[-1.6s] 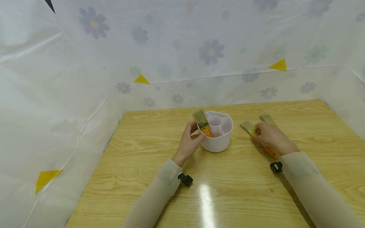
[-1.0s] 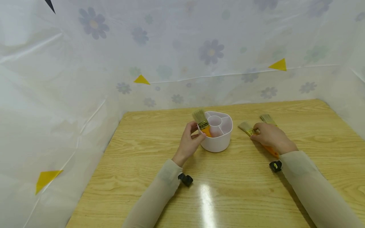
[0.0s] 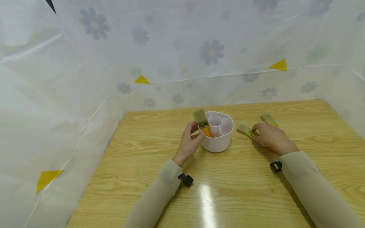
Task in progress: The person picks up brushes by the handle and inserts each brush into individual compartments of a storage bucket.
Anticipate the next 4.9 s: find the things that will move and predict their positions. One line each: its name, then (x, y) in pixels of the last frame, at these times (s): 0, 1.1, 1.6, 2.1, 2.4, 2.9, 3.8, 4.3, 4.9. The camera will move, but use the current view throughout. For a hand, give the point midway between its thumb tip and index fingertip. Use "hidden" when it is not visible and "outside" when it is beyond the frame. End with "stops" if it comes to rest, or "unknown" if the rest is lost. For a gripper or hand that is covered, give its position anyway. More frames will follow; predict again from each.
orange-handled paintbrush: (255, 136) (255, 135) (255, 136) (254, 135) (255, 134) (254, 131) (254, 130) stops
right hand: (253, 135) (253, 135) (252, 135) (251, 135) (251, 133) (250, 130) (250, 129) (250, 127) (249, 125)

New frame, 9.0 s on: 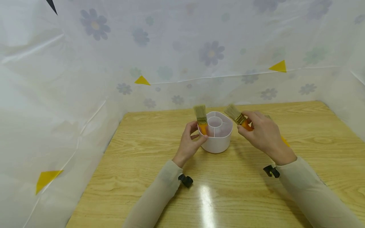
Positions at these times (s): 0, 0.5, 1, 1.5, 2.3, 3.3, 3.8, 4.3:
orange-handled paintbrush: (246, 125) (245, 124) (243, 123) (242, 122) (238, 120) (233, 118) (231, 116) hidden
right hand: (242, 120) (241, 120) (239, 118) (238, 118) (234, 114) (229, 113) (228, 112) unknown

